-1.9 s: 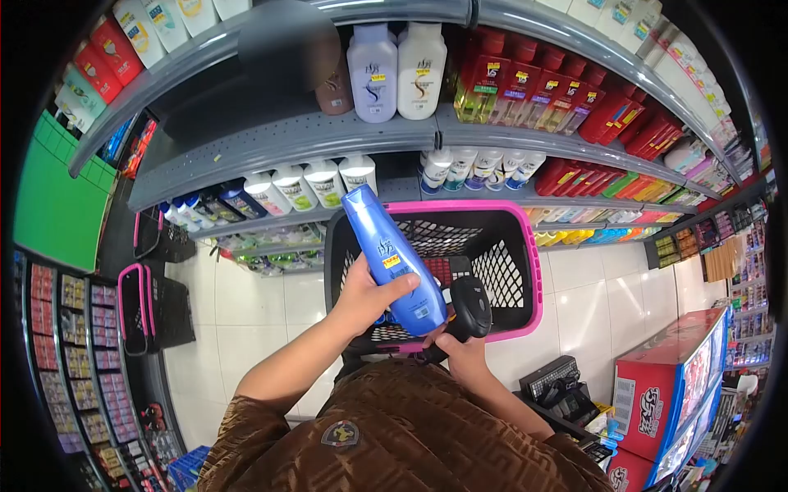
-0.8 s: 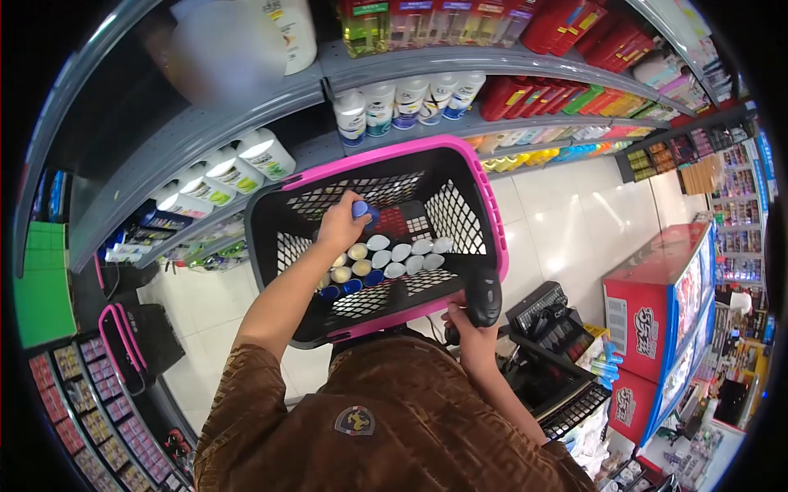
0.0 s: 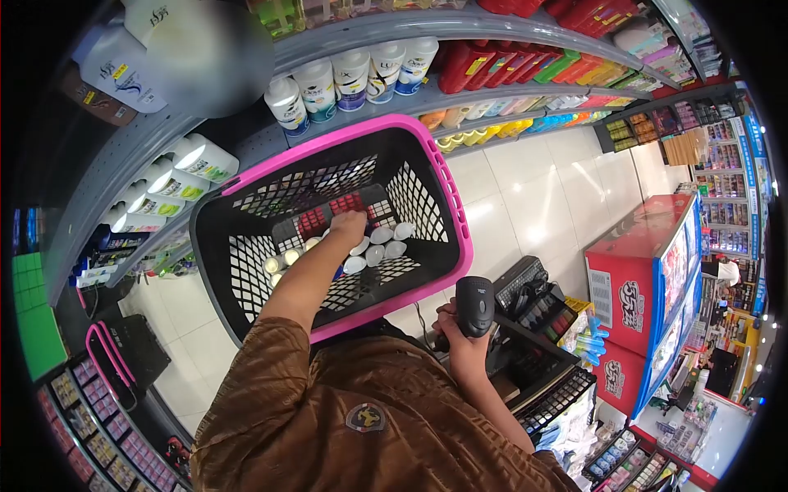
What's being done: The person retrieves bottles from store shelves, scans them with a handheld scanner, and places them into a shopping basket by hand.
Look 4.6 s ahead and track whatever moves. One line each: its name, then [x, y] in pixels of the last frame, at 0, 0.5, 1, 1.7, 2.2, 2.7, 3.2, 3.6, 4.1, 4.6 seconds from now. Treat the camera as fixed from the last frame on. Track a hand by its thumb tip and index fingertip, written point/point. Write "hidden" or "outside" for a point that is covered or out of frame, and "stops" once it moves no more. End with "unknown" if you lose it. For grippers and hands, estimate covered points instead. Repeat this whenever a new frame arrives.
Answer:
brown shampoo bottle: [98, 101] [98, 101] [98, 101] [85, 107] [172, 324] [237, 374] [310, 291] [382, 201] [388, 214] hidden
black handheld barcode scanner: [474, 306] [447, 322] [316, 334] [370, 305] [343, 314] [312, 388] [455, 319] [504, 250] [510, 241] [485, 276]
left hand: [359, 230]/[360, 220] [350, 222]/[351, 213] [108, 157]/[87, 142] [102, 114]/[83, 118] [197, 347]/[167, 304] [178, 314]/[201, 290] [277, 273]/[280, 243] [386, 209]/[377, 196] [385, 220]/[384, 218] [385, 223]/[380, 216]
right hand: [444, 317]/[449, 304] [414, 334]/[419, 322] [292, 350]/[294, 343] [342, 330]/[344, 320] [318, 352]/[310, 323] [284, 415]/[291, 372] [415, 319]/[423, 304] [475, 262]/[477, 255] [487, 256]/[489, 249] [454, 291]/[459, 284]

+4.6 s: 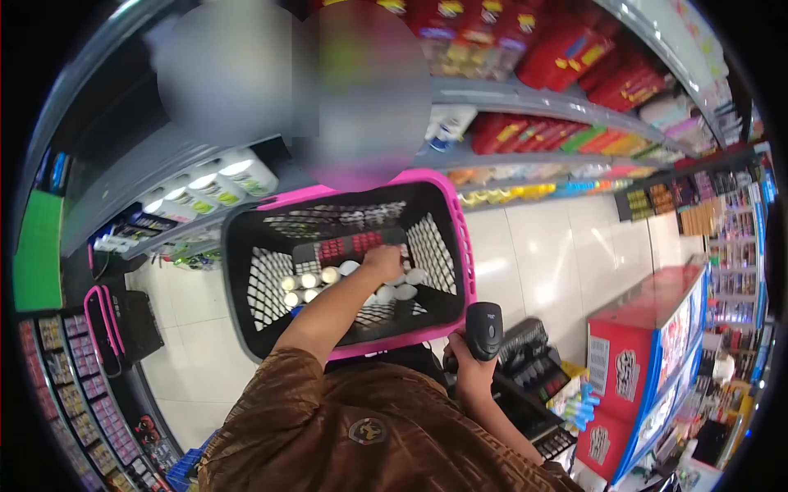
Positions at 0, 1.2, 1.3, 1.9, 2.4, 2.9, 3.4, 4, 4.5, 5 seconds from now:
brown shampoo bottle: hidden [111, 160] [124, 213] [326, 345] [440, 252] [423, 256] [413, 252] [408, 260] stops
lavender shampoo bottle: [195, 75] [195, 75] [195, 75] [195, 75] [195, 75] [195, 75] [195, 75] [195, 75] [186, 70] [184, 99]
black handheld barcode scanner: [483, 330] [378, 372] [373, 365] [397, 368] [508, 332] [513, 321] [497, 334] [313, 360] [311, 371] [368, 330]
left hand: [401, 266]/[398, 259] [132, 175]/[124, 159] [144, 239]/[139, 207] [292, 313]/[303, 267] [436, 261]/[445, 243] [419, 263]/[428, 253] [413, 261]/[416, 253] [230, 290]/[234, 274] [180, 106]/[142, 91] [202, 121]/[171, 98]
right hand: [452, 339]/[458, 333] [346, 379]/[352, 374] [341, 372]/[348, 366] [360, 390]/[380, 354] [485, 334]/[488, 330] [492, 328]/[495, 315] [474, 342]/[477, 330] [288, 369]/[292, 360] [283, 379]/[290, 372] [337, 348]/[341, 341]

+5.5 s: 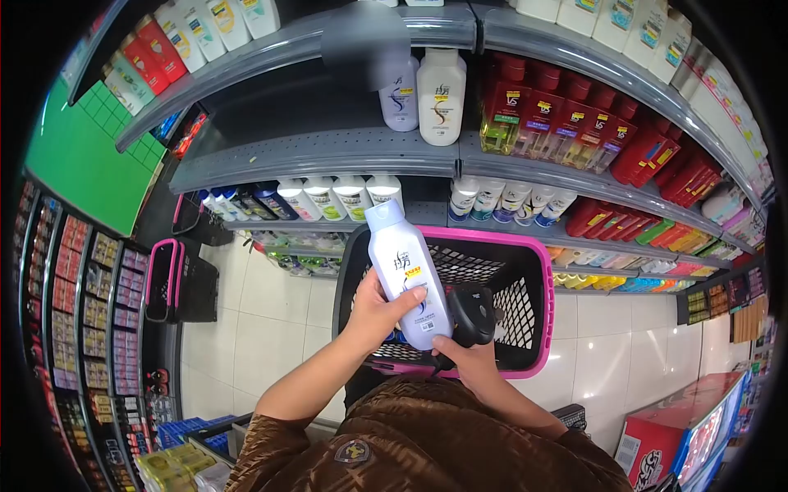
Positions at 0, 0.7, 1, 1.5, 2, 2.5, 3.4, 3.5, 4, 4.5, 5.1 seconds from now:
lavender shampoo bottle: [408, 278] [422, 271] [397, 283] [397, 290] [396, 293] [388, 293] stops
lavender shampoo bottle: [399, 93] [399, 93] [399, 93] [399, 93] [399, 93] [399, 93] [388, 297] [404, 306] [326, 332] [254, 338] [258, 348]
black handheld barcode scanner: [472, 315] [507, 312] [504, 333] [486, 340] [477, 334] [461, 322] [463, 328] [460, 334] [377, 364] [310, 406] [296, 406]
left hand: [418, 289]/[409, 263] [421, 269]/[418, 255] [395, 283]/[400, 277] [392, 292]/[395, 290] [390, 296]/[390, 292] [374, 131]/[346, 107] [398, 314]/[391, 284] [414, 326]/[411, 294] [288, 287]/[342, 288] [233, 303]/[272, 330] [219, 308]/[263, 343]
right hand: [438, 339]/[446, 312] [484, 322]/[486, 314] [478, 341]/[480, 335] [460, 347]/[462, 343] [453, 342]/[456, 337] [438, 334]/[441, 332] [433, 352]/[441, 329] [429, 356]/[440, 326] [344, 381]/[366, 345] [272, 405]/[298, 387] [264, 400]/[283, 374]

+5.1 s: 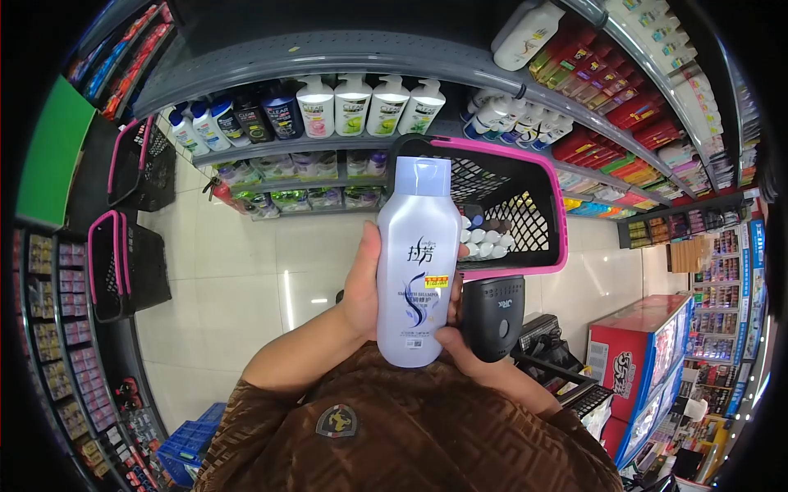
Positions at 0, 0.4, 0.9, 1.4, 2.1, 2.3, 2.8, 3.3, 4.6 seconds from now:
lavender shampoo bottle: [416, 263] [488, 244] [534, 212] [517, 195] [454, 193] [447, 199] [485, 210] [544, 203] [554, 195]
black handheld barcode scanner: [492, 316] [546, 291] [579, 235] [564, 219] [502, 255] [495, 262] [529, 256] [580, 242] [588, 229]
left hand: [349, 216]/[462, 243] [443, 195]/[520, 221] [513, 177]/[554, 189] [560, 208]/[535, 175] [491, 240]/[467, 185] [483, 241]/[461, 194] [506, 250]/[488, 191] [557, 230]/[544, 190] [569, 218]/[553, 183]
right hand: [432, 334]/[442, 290] [502, 306]/[504, 264] [551, 249]/[553, 222] [537, 238]/[541, 207] [446, 287]/[462, 234] [436, 293]/[454, 239] [499, 285]/[486, 234] [591, 251]/[528, 225] [596, 236]/[541, 216]

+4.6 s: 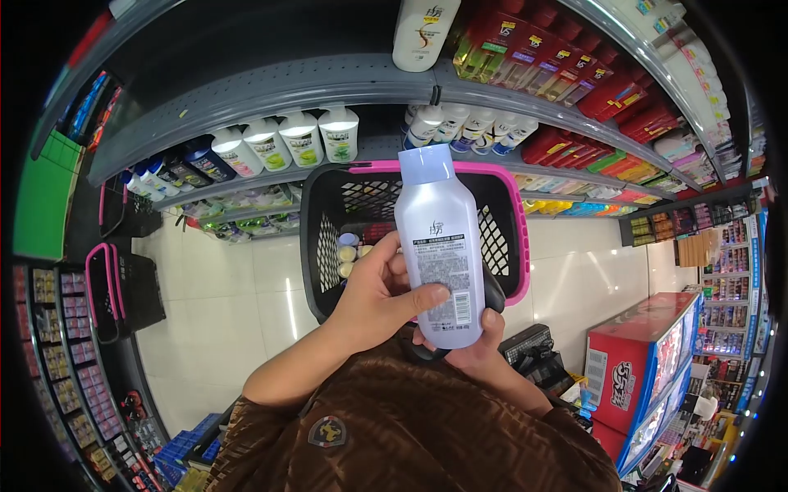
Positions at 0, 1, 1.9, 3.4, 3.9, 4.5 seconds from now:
lavender shampoo bottle: [440, 248] [494, 244] [462, 250] [358, 226] stops
white shampoo bottle: [424, 32] [424, 32] [424, 32] [424, 32] [424, 32] [438, 25]
black handheld barcode scanner: [492, 294] [530, 286] [509, 290] [515, 284] [509, 264] [517, 284]
left hand: [441, 291]/[431, 235] [495, 283]/[481, 235] [444, 262]/[444, 226] [351, 230]/[352, 228] [440, 159]/[435, 134] [448, 51]/[419, 20]
right hand: [495, 310]/[429, 275] [536, 298]/[467, 268] [486, 323]/[464, 269] [491, 286]/[497, 272] [484, 272]/[489, 258] [492, 294]/[497, 282]

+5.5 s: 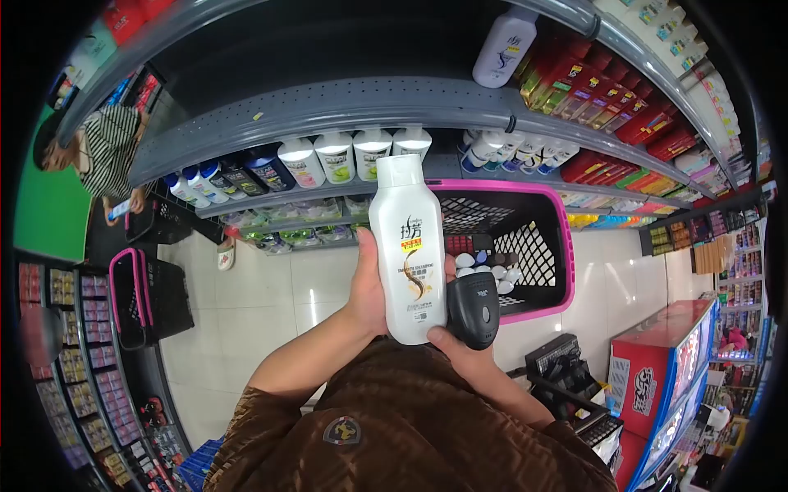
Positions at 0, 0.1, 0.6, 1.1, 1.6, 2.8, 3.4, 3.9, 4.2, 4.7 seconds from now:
white shampoo bottle: [409, 250] [402, 252] [429, 254] [521, 249] [505, 228] [445, 252] [445, 252] hidden hidden hidden
lavender shampoo bottle: [505, 48] [505, 48] [505, 48] [505, 48] [505, 48] [505, 48] [495, 60] [469, 267] [451, 291] [448, 302]
black handheld barcode scanner: [473, 309] [467, 316] [487, 325] [554, 302] [575, 282] [563, 265] [568, 287] [525, 303] [510, 329] [503, 353]
left hand: [351, 223]/[438, 217] [343, 225]/[433, 219] [376, 224]/[464, 230] [490, 203]/[539, 218] [504, 223]/[498, 209] [504, 175]/[504, 165] [506, 41]/[490, 44] [480, 249]/[495, 243] [393, 264]/[476, 253] [400, 267]/[477, 265]
right hand: [429, 331]/[448, 280] [419, 340]/[440, 285] [435, 346]/[458, 287] [520, 320]/[533, 278] [555, 290]/[555, 279] [550, 278]/[548, 272] [553, 301]/[550, 295] [496, 323]/[507, 292] [471, 356]/[487, 305] [456, 371]/[479, 327]

